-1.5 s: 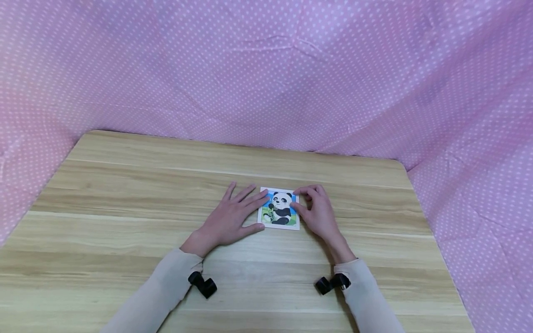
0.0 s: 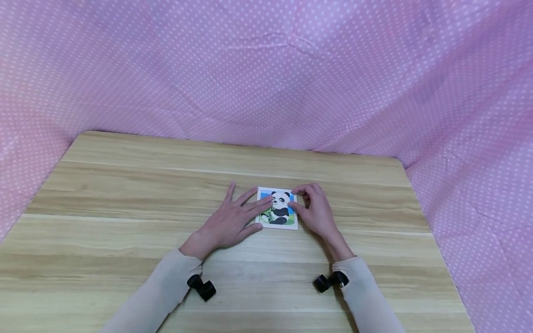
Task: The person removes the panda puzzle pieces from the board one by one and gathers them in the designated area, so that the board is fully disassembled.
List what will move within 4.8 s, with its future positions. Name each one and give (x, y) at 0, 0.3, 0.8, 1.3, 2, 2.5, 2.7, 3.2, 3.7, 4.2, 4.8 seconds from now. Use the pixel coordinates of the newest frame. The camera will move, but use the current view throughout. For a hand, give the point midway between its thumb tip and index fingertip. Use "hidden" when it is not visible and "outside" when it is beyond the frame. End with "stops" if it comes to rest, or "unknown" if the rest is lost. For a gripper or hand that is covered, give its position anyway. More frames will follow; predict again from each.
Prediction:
puzzle piece with panda ear and blue sky: (289, 198) (289, 198) (289, 198) (288, 198) (289, 197) (290, 197) (289, 197) (288, 197) (289, 197) (293, 195) (311, 195)
right hand: (289, 199) (289, 199) (289, 199) (290, 200) (290, 199) (290, 199) (290, 198) (289, 199) (290, 198) (296, 195) (313, 197)

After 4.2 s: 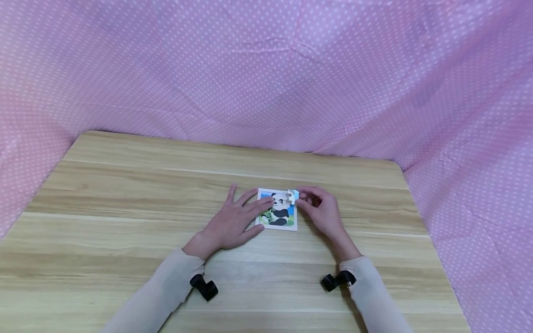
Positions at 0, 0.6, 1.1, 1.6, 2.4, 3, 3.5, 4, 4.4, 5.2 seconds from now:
puzzle piece with panda ear and blue sky: (293, 196) (311, 196) (323, 198) (335, 197) (340, 198) stops
right hand: (296, 196) (313, 198) (326, 198) (338, 198) (344, 199) (345, 199) (345, 199) (345, 198) (345, 198) (347, 192)

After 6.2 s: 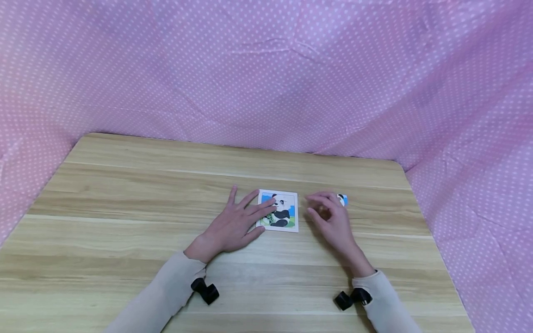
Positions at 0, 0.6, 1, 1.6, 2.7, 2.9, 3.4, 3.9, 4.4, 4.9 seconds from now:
right hand: (306, 206) (294, 211) (290, 212) (289, 213) (290, 214) (290, 213) (291, 213) (291, 215) stops

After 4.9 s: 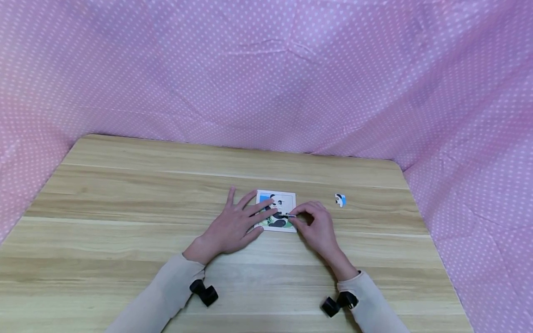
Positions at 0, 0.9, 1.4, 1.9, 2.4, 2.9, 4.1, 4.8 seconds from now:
puzzle piece with panda shoulder and blue sky: (288, 216) (289, 215) (291, 210) (295, 207) (305, 206) (318, 210) (341, 214) (342, 214)
right hand: (288, 219) (289, 218) (290, 212) (296, 208) (308, 205) (322, 209) (349, 213) (351, 213)

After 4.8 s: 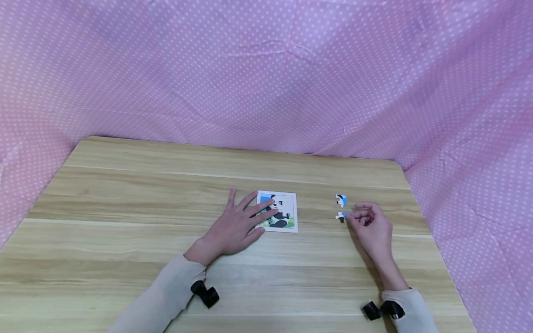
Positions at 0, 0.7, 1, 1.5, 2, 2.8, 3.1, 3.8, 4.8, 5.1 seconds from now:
right hand: (353, 213) (351, 213) (351, 213) (351, 213) (352, 212) (335, 214) (323, 217) (299, 216) (288, 218) (287, 219)

